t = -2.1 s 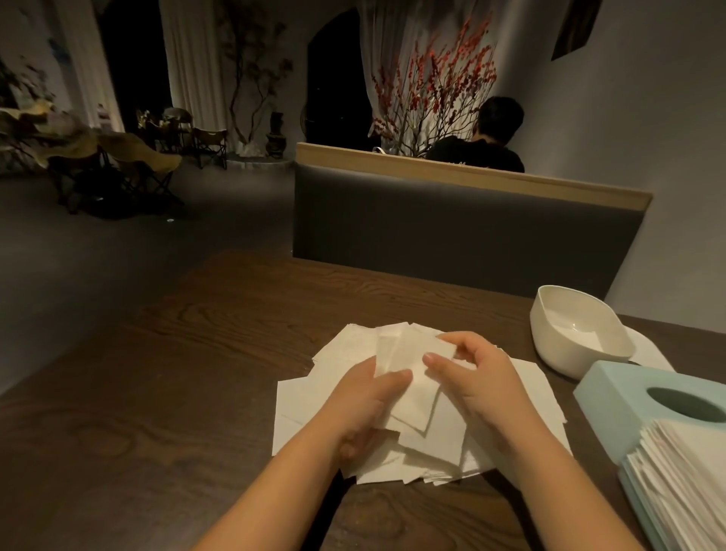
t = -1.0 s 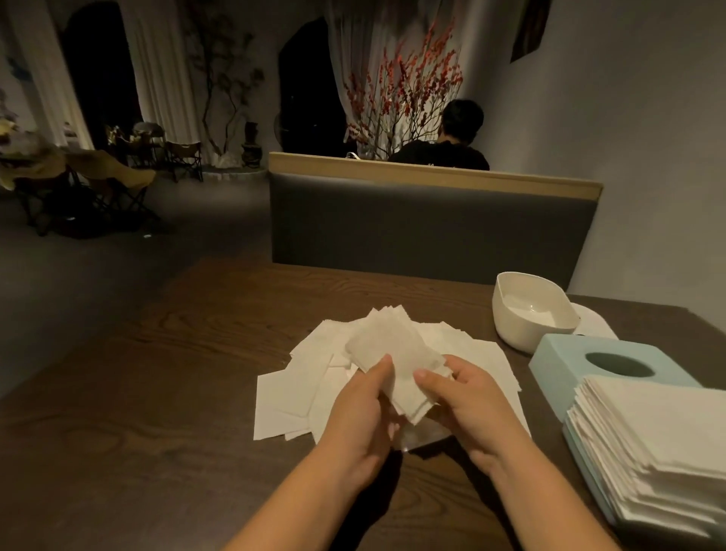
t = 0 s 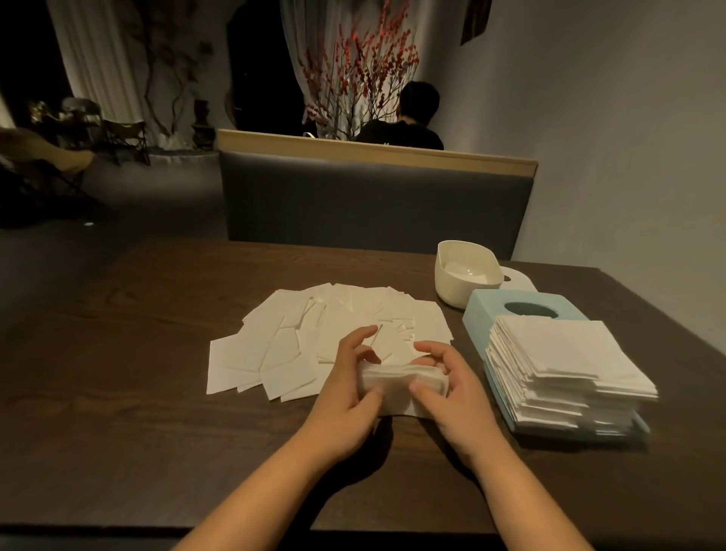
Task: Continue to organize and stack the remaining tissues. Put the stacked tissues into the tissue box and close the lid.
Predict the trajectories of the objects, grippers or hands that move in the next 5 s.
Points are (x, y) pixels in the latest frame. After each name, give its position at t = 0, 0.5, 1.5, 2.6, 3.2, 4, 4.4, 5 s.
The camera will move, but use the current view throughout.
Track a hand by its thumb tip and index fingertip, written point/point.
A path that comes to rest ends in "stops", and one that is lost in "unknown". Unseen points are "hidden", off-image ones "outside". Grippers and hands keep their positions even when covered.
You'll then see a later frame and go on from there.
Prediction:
small stack of white tissues: (403, 386) (400, 375) (398, 379) (499, 288) (573, 338) hidden hidden hidden
light blue tissue box lid: (522, 315) (522, 315) (522, 315) (522, 315) (522, 315) (528, 307) (545, 283) (558, 273)
left hand: (382, 387)/(383, 326) (382, 395)/(385, 324) (369, 386)/(364, 329) (468, 280)/(467, 296) (549, 300)/(507, 279) (496, 280)/(489, 291) (508, 250)/(497, 266) (509, 234)/(492, 251)
right hand: (409, 384)/(413, 345) (410, 384)/(407, 339) (409, 381)/(417, 343) (518, 258)/(513, 252) (594, 320)/(596, 330) (590, 293)/(586, 307) (608, 255)/(595, 275) (644, 236)/(622, 233)

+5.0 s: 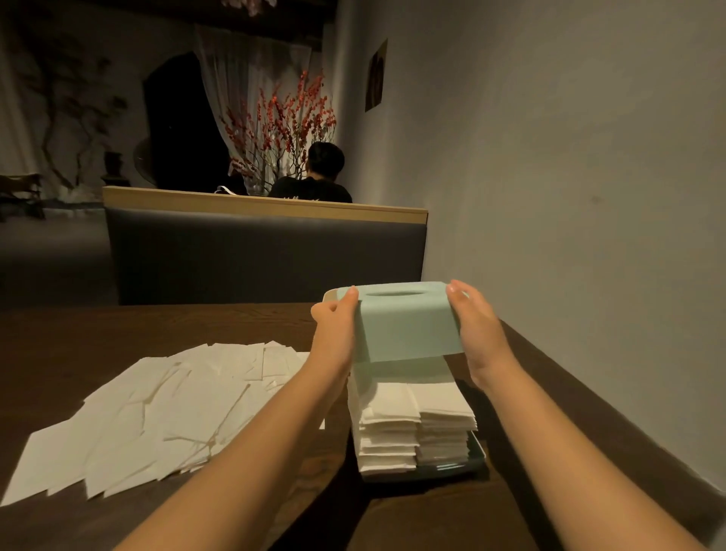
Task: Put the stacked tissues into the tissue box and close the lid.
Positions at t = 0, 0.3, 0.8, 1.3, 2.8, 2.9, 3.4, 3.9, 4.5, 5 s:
light blue tissue box lid: (404, 319) (407, 338) (418, 369) (421, 385) (426, 422) (426, 421) (429, 420) (424, 414) stops
blue tissue box base filled with tissues: (416, 437) (416, 437) (416, 437) (416, 437) (426, 481) (426, 480) (429, 477) (424, 472) stops
left hand: (349, 289)/(343, 304) (347, 305)/(340, 318) (364, 341)/(343, 344) (374, 363)/(342, 356) (392, 411)/(364, 392) (391, 410)/(364, 388) (390, 407)/(369, 380) (382, 378)/(374, 384) (379, 385)/(381, 390) (378, 378)/(378, 383)
right hand: (451, 284)/(442, 281) (450, 300)/(444, 295) (466, 345)/(461, 324) (472, 375)/(465, 339) (474, 400)/(474, 379) (471, 400)/(474, 378) (474, 392)/(466, 380) (467, 386)/(463, 371) (464, 397)/(462, 376) (460, 383)/(450, 390)

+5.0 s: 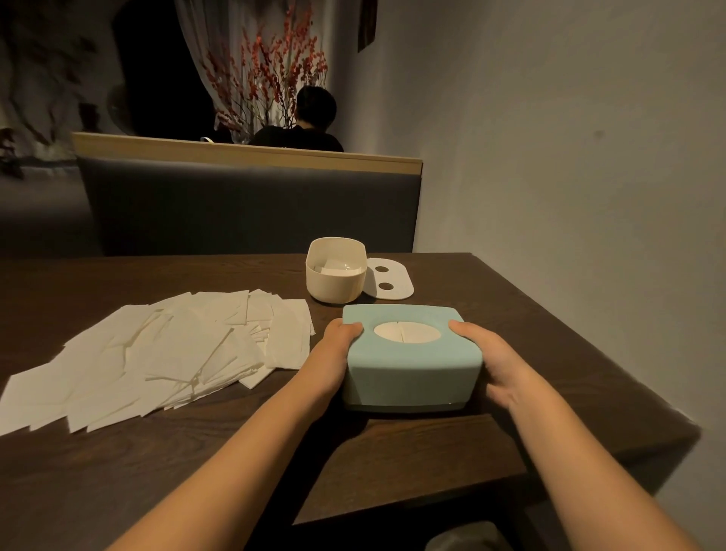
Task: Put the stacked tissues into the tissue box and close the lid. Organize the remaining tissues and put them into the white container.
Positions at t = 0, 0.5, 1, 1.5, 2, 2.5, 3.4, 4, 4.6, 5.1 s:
light blue tissue box lid: (410, 354) (412, 354) (467, 347) (591, 335) (614, 336) (605, 335) stops
blue tissue box base filled with tissues: (407, 408) (408, 407) (455, 395) (540, 348) (574, 360) (583, 369) stops
white oval container: (336, 270) (336, 270) (336, 270) (336, 270) (336, 270) (336, 270) (351, 282) (400, 344) (395, 340) (407, 346)
flat white lid with two holes: (387, 278) (387, 278) (387, 278) (387, 278) (387, 278) (387, 278) (413, 290) (383, 303) (373, 306) (373, 306)
left hand: (363, 319)/(364, 326) (361, 316)/(369, 324) (405, 312)/(420, 323) (575, 352)/(585, 366) (567, 345)/(569, 352) (436, 327)/(440, 326) (373, 314)/(389, 285) (438, 367)/(453, 346) (422, 361)/(446, 340) (323, 285)/(320, 287)
right hand: (447, 324)/(436, 332) (448, 319)/(449, 326) (450, 348)/(434, 307) (562, 328)/(559, 299) (581, 328)/(581, 295) (431, 321)/(426, 287) (429, 316)/(422, 314) (448, 334)/(444, 342) (448, 287)/(443, 280) (318, 281)/(310, 271)

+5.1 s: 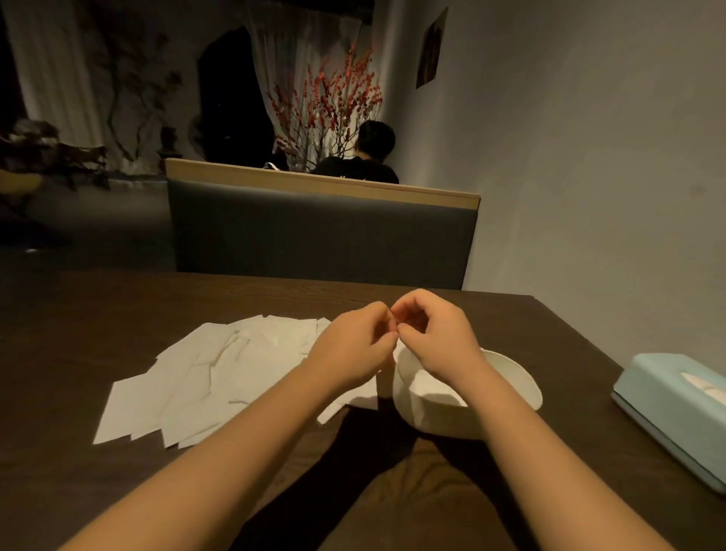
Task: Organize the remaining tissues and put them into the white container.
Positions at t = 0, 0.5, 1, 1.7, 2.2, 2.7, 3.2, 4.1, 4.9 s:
bunch of white folded tissues: hidden hidden hidden (175, 403) (210, 375) (260, 372) (265, 368) (257, 365) (277, 368)
left hand: (397, 328)/(395, 330) (223, 353)/(224, 329) (197, 349)/(202, 322) (164, 411)/(174, 399) (193, 381)/(210, 354) (261, 375)/(271, 361) (258, 373)/(266, 369) (240, 361)/(257, 354) (246, 396)/(270, 359)
right hand: (394, 324)/(388, 315) (260, 367)/(268, 334) (273, 371)/(281, 346) (193, 437)/(206, 391) (240, 352)/(249, 349) (284, 347)/(273, 360) (327, 317)/(319, 318) (325, 331)/(320, 339) (280, 348)/(280, 338)

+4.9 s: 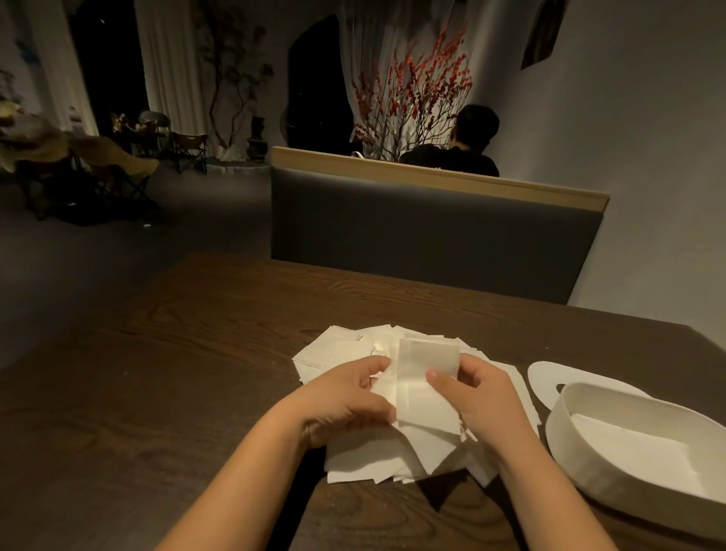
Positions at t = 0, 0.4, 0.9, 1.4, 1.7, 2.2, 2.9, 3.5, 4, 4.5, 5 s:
bunch of white folded tissues: (424, 392) (424, 366) (409, 379) (398, 384) (340, 347) (290, 332) (332, 347) (333, 351) (337, 348) (399, 406) (407, 442)
left hand: (395, 422)/(411, 378) (420, 369)/(424, 373) (426, 371)/(430, 363) (372, 333)/(415, 357) (340, 339)/(346, 337) (287, 326)/(292, 325) (333, 339)/(335, 337) (333, 339)/(339, 336) (336, 337)/(342, 334) (385, 378)/(395, 377) (389, 371)/(403, 394)
right hand: (428, 370)/(427, 357) (441, 357)/(436, 356) (422, 357)/(414, 347) (403, 363)/(402, 356) (416, 358)/(411, 336) (357, 408)/(355, 384) (417, 455)/(384, 399) (407, 410)/(375, 399) (399, 428)/(361, 411) (429, 397)/(426, 398) (417, 423)/(411, 414)

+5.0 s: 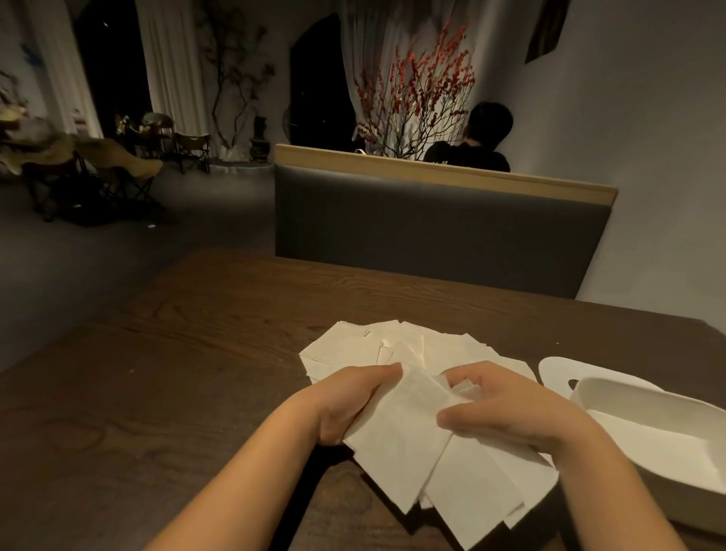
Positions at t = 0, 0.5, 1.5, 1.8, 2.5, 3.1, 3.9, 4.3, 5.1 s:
bunch of white folded tissues: (420, 437) (416, 423) (426, 385) (422, 383) (422, 381) (434, 395) (432, 383) (429, 382) (475, 403)
left hand: (399, 366)/(414, 389) (411, 404)/(418, 391) (392, 331)/(421, 352) (397, 340)/(409, 343) (407, 341)/(424, 358) (435, 385)/(444, 370) (434, 379)/(439, 371) (420, 366)/(435, 359) (472, 392)/(490, 398)
right hand: (431, 417)/(424, 408) (438, 403)/(439, 366) (437, 361)/(454, 333) (442, 367)/(446, 361) (435, 353)/(435, 368) (465, 338)/(459, 362) (476, 315)/(458, 335) (466, 330)/(464, 335) (484, 407)/(496, 395)

